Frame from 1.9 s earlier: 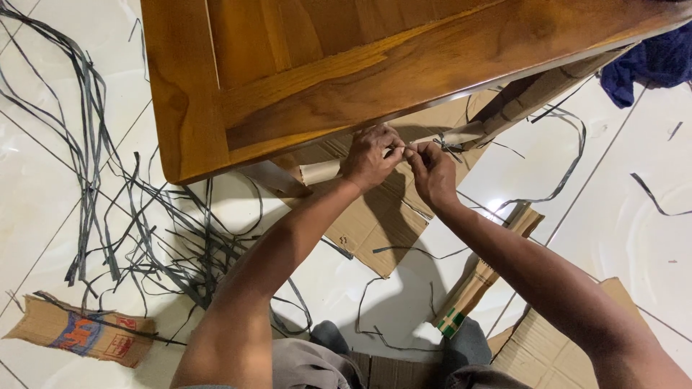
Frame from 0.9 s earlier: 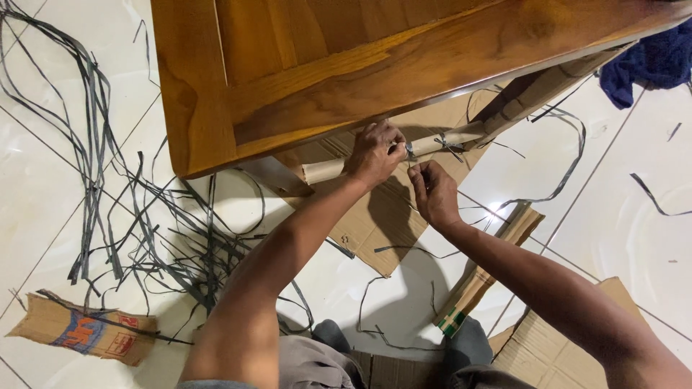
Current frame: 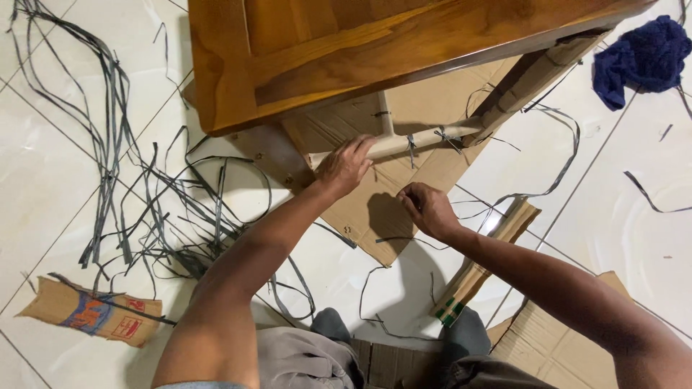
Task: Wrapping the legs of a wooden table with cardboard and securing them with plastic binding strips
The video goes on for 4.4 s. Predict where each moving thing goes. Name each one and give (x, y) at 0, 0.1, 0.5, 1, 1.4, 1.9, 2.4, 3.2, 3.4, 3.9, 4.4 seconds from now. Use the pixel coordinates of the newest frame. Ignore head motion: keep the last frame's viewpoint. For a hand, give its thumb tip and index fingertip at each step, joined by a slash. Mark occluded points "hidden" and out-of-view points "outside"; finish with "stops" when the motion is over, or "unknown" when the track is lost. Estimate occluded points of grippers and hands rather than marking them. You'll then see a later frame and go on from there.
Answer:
dark plastic binding strip: hidden hidden hidden hidden hidden hidden (236, 210) (258, 231) (286, 212) (309, 205) (318, 205)
left hand: (367, 160)/(377, 140) (362, 163)/(365, 141) (354, 160)/(356, 149) (352, 157)/(355, 149) (343, 171)/(359, 150) (263, 218)/(273, 222) (240, 243)/(239, 251) (262, 220)/(264, 218) (275, 201)/(274, 199) (298, 187)/(297, 186) (305, 185)/(303, 184)
right hand: (405, 201)/(404, 201) (402, 204)/(403, 203) (400, 215)/(400, 212) (399, 222)/(400, 218) (402, 231)/(402, 227) (368, 239)/(373, 236) (327, 247)/(336, 245) (334, 243)/(342, 241) (322, 235)/(324, 231) (321, 217)/(314, 214) (329, 198)/(326, 192)

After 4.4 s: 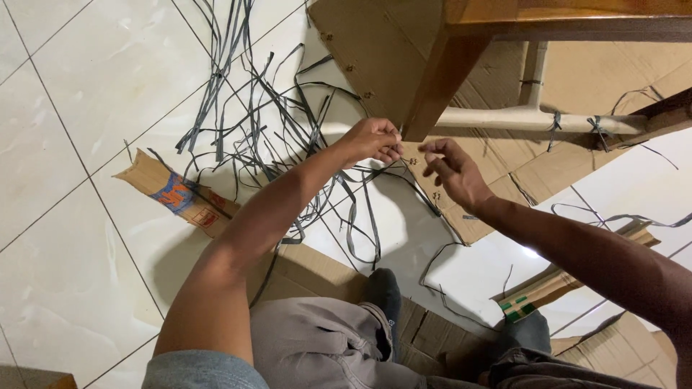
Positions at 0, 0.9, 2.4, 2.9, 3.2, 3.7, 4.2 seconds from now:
dark plastic binding strip: (407, 163) (441, 166) (471, 142) (462, 142) (459, 139) stops
left hand: (402, 139)/(396, 138) (427, 150)/(427, 148) (454, 132)/(453, 114) (462, 122)/(456, 119) (462, 117)/(452, 121) (454, 108)/(443, 106) (464, 113)/(459, 116)
right hand: (429, 158)/(425, 151) (452, 181)/(449, 186) (475, 153)/(471, 159) (465, 138)/(468, 142) stops

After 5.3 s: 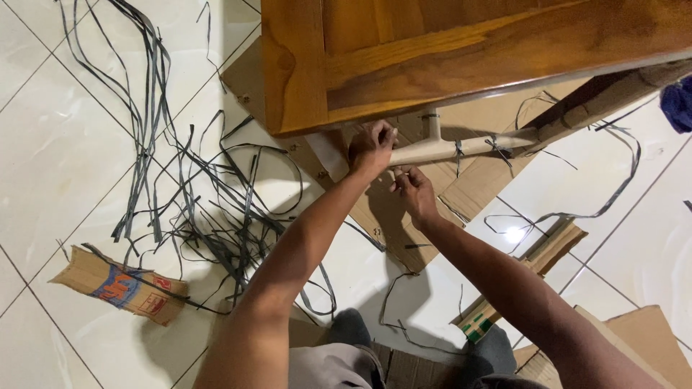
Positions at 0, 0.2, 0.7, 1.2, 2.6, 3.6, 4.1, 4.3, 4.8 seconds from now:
dark plastic binding strip: (391, 169) (388, 168) (396, 165) (401, 152) (399, 158) (387, 163) (393, 161) stops
left hand: (394, 130)/(393, 139) (392, 134)/(390, 143) (394, 150)/(396, 149) (393, 157)/(396, 151) (390, 155)/(394, 151) (379, 188)/(376, 177) (384, 181)/(384, 158) (388, 180)/(393, 161) (387, 183)/(386, 182)
right hand: (396, 171)/(393, 173) (390, 178)/(388, 181) (399, 170)/(408, 174) (404, 161)/(408, 153) (406, 161)/(408, 152) (401, 145)/(400, 146) (395, 147)/(400, 141) (410, 148)/(414, 145) (401, 150)/(408, 151)

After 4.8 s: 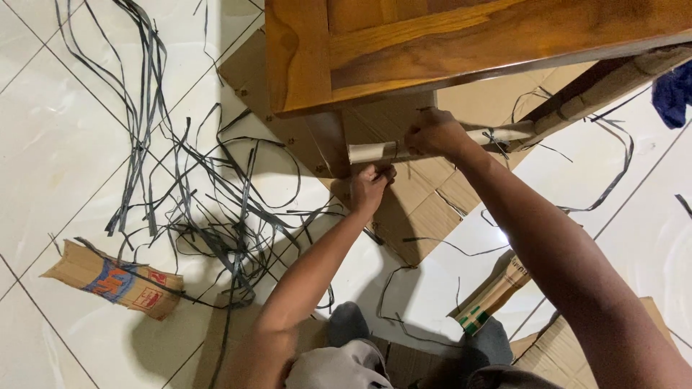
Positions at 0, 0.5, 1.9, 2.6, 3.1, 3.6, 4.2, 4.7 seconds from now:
left hand: (390, 173)/(389, 172) (389, 166)/(395, 164) (397, 146)/(395, 145) (392, 151)/(400, 146) (393, 147)/(397, 146) (392, 145)/(396, 144) (387, 149)/(394, 142) (389, 141)/(389, 141)
right hand: (405, 140)/(412, 141) (408, 151)/(407, 152) (400, 150)/(398, 154) (401, 151)/(399, 154) (404, 147)/(414, 148) (402, 152)/(402, 149) (398, 152)/(397, 153) (398, 153)/(403, 155)

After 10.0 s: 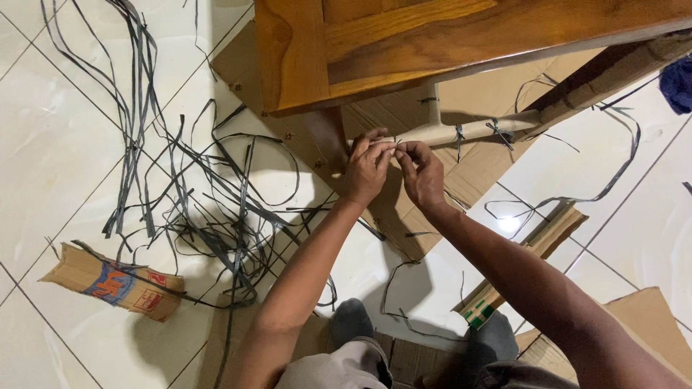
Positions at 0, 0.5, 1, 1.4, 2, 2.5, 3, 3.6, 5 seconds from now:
polished wooden table: (454, 38) (454, 38) (454, 38) (454, 38) (454, 38) (454, 38) (454, 38) (454, 38) outside
left hand: (392, 151)/(396, 146) (394, 148)/(396, 145) (393, 145)/(395, 141) (393, 144)/(395, 141) (394, 144)/(396, 142) (393, 142)/(397, 137) (386, 148)/(395, 138) (351, 163)/(353, 159) (336, 42)/(304, 83)
right hand: (397, 154)/(397, 151) (397, 154)/(399, 152) (397, 156)/(399, 159) (401, 158)/(401, 162) (407, 151)/(408, 159) (412, 132)/(419, 136) (436, 126)/(439, 130) (495, 102)/(495, 105) outside

